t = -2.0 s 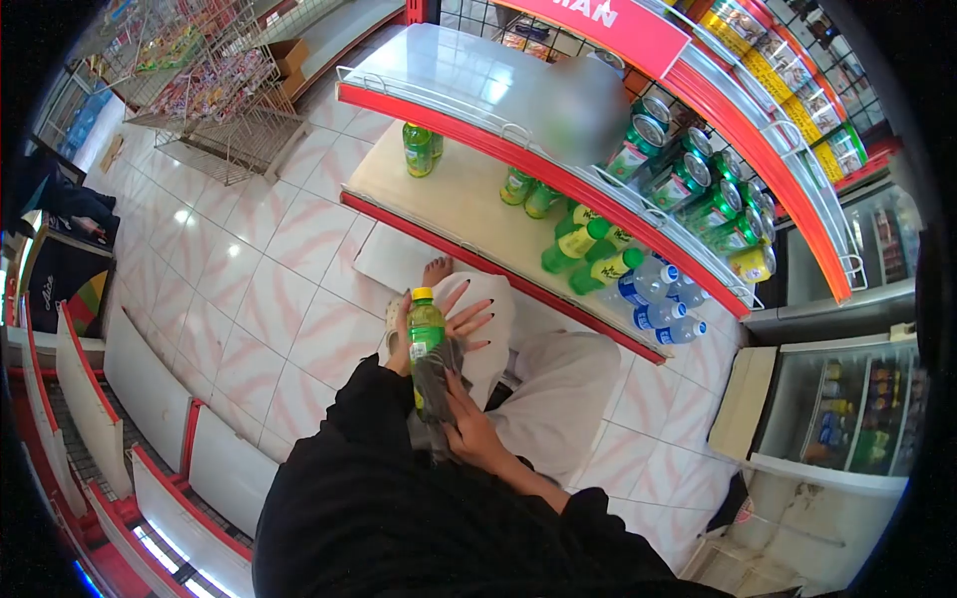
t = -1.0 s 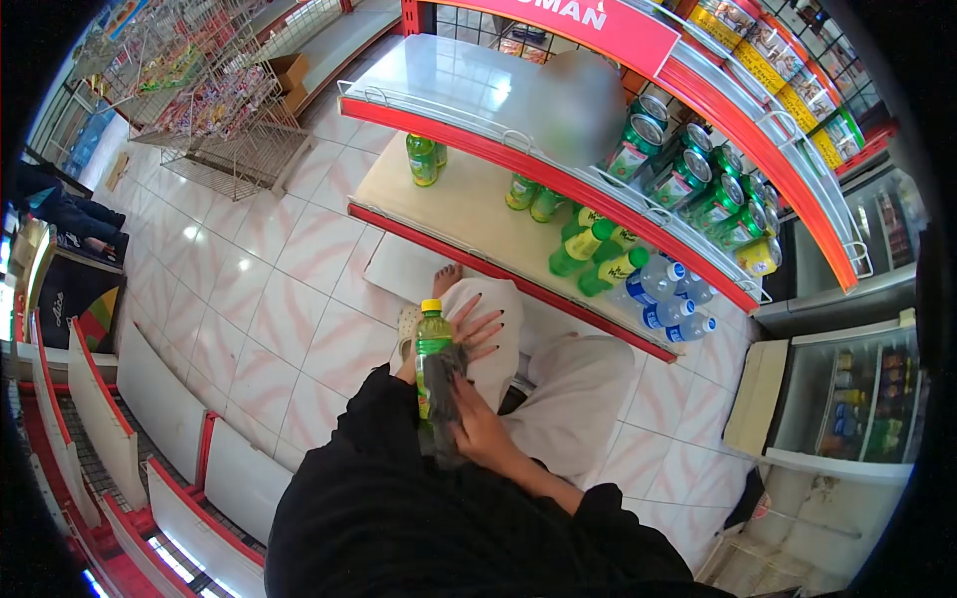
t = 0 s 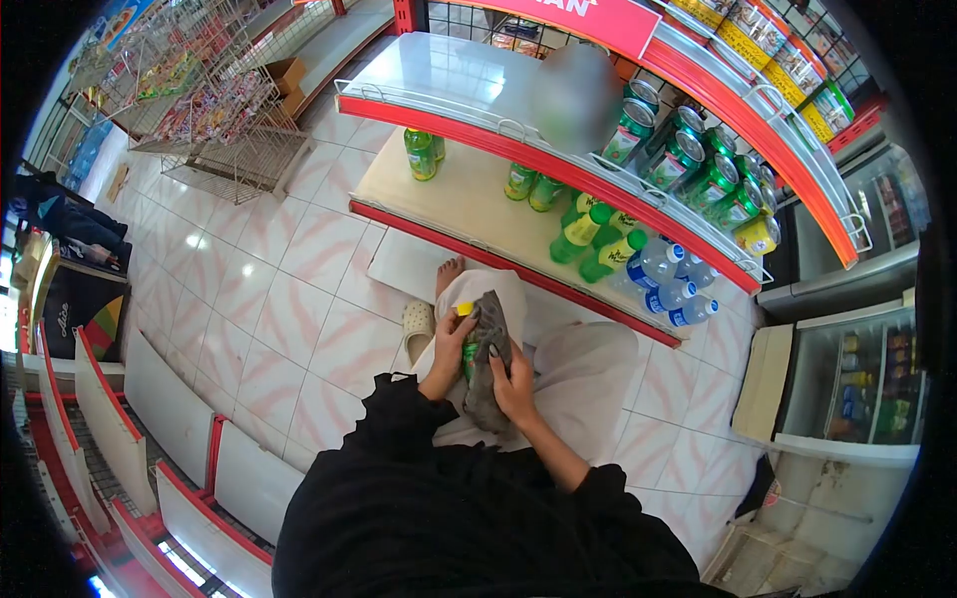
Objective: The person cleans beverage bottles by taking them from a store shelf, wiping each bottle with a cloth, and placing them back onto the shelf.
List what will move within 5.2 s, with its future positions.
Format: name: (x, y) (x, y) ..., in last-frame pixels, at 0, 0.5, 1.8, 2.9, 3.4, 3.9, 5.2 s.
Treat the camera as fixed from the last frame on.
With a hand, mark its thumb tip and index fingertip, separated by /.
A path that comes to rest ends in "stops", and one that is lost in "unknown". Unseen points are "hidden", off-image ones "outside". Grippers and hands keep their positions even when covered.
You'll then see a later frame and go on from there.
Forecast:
green tea bottle with yellow cap: (471, 353) (465, 353) (453, 349) (519, 395) (505, 391) (444, 239) (462, 178)
gray cleaning cloth: (489, 363) (487, 399) (486, 388) (552, 346) (597, 345) (599, 372) (564, 312)
left hand: (463, 316)/(473, 305) (440, 294)/(469, 298) (438, 309)/(463, 297) (503, 426)/(528, 393) (511, 414)/(523, 387) (469, 241)/(461, 222) (472, 196)/(451, 167)
right hand: (491, 355)/(497, 332) (493, 420)/(494, 386) (492, 411)/(487, 399) (531, 350)/(518, 311) (566, 319)/(563, 295) (588, 355)/(583, 332) (593, 301)/(577, 295)

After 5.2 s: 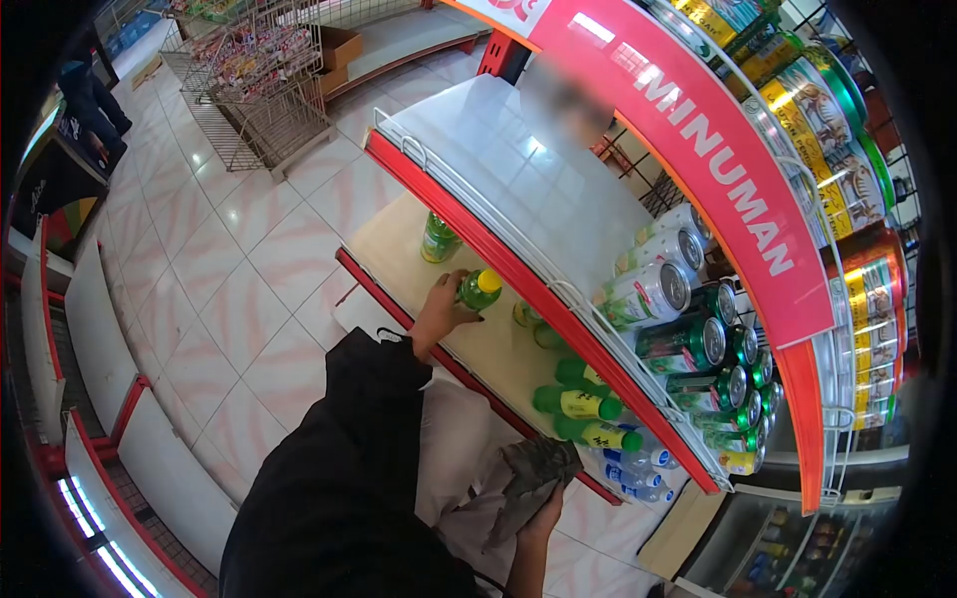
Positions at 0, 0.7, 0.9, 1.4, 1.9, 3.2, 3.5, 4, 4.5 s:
green tea bottle with yellow cap: (477, 292) hidden hidden hidden hidden hidden hidden hidden (492, 258)
green tea bottle with yellow cap: (525, 314) (525, 314) (525, 314) (525, 314) (525, 314) (530, 315) (523, 329) (510, 355) (466, 527)
gray cleaning cloth: (526, 478) (522, 475) (523, 473) (526, 468) (528, 475) (544, 521) (550, 513) (541, 522) (547, 524)
left hand: (479, 317)/(470, 273) (483, 268)/(482, 254) (486, 254)/(484, 247) (487, 249)/(486, 241) (484, 274)/(477, 262) (550, 324)/(551, 301) (552, 324)/(558, 301) (532, 387)/(528, 351) (484, 539)/(502, 505)

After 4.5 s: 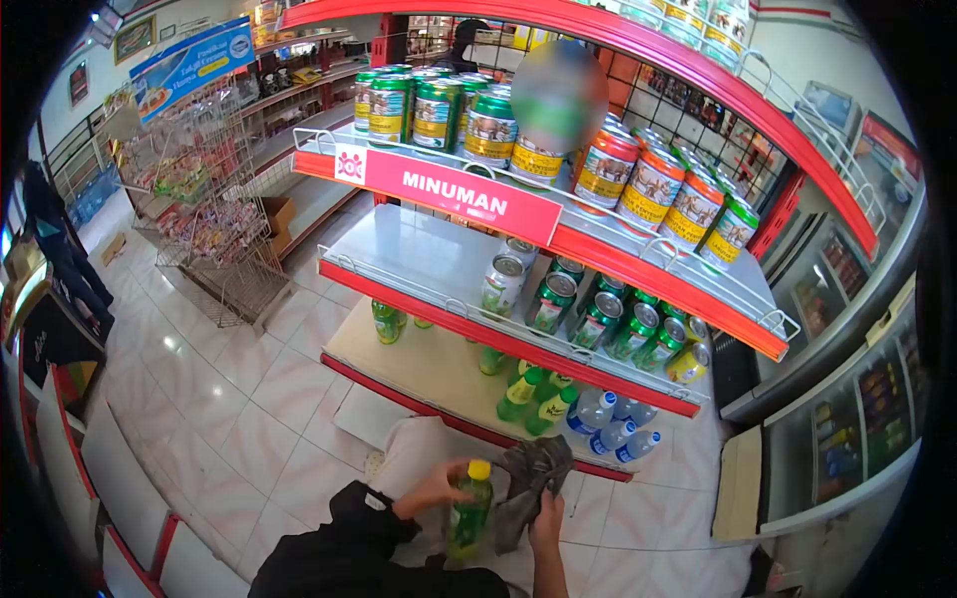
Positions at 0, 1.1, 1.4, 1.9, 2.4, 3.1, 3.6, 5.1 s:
green tea bottle with yellow cap: (470, 511) (468, 554) (466, 557) (462, 547) (459, 524) (467, 504) (456, 521) (473, 516)
gray cleaning cloth: (531, 481) (490, 492) (493, 503) (479, 486) (490, 490) (533, 452) (521, 466) (478, 481)
left hand: (474, 497)/(481, 471) (479, 545)/(486, 552) (475, 546)/(484, 551) (475, 531)/(481, 538) (472, 511)/(474, 511) (478, 503)/(481, 486) (475, 522)/(472, 499) (488, 526)/(480, 499)
right hand: (550, 488)/(542, 479) (505, 505)/(502, 502) (498, 501)/(501, 499) (494, 478)/(486, 483) (513, 475)/(499, 478) (548, 464)/(551, 450) (534, 470)/(537, 460) (481, 486)/(487, 479)

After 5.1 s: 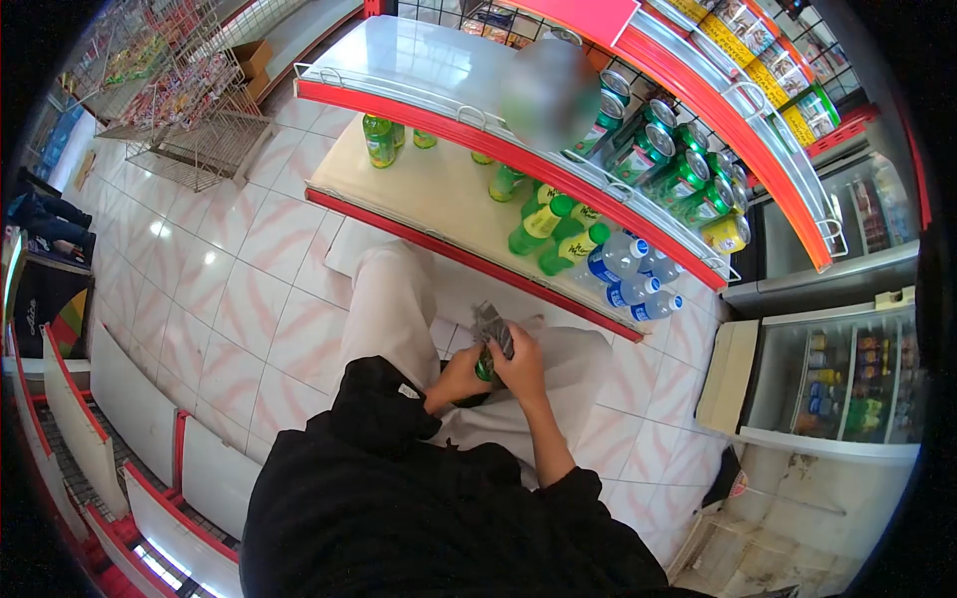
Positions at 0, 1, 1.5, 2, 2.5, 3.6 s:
gray cleaning cloth: (492, 332) (499, 342) (486, 337) (508, 349) (494, 340) (486, 321)
right hand: (496, 337)/(503, 329) (498, 355)/(509, 331) (485, 337)/(498, 322) (517, 364)/(520, 340) (503, 352)/(504, 333) (490, 327)/(491, 322)

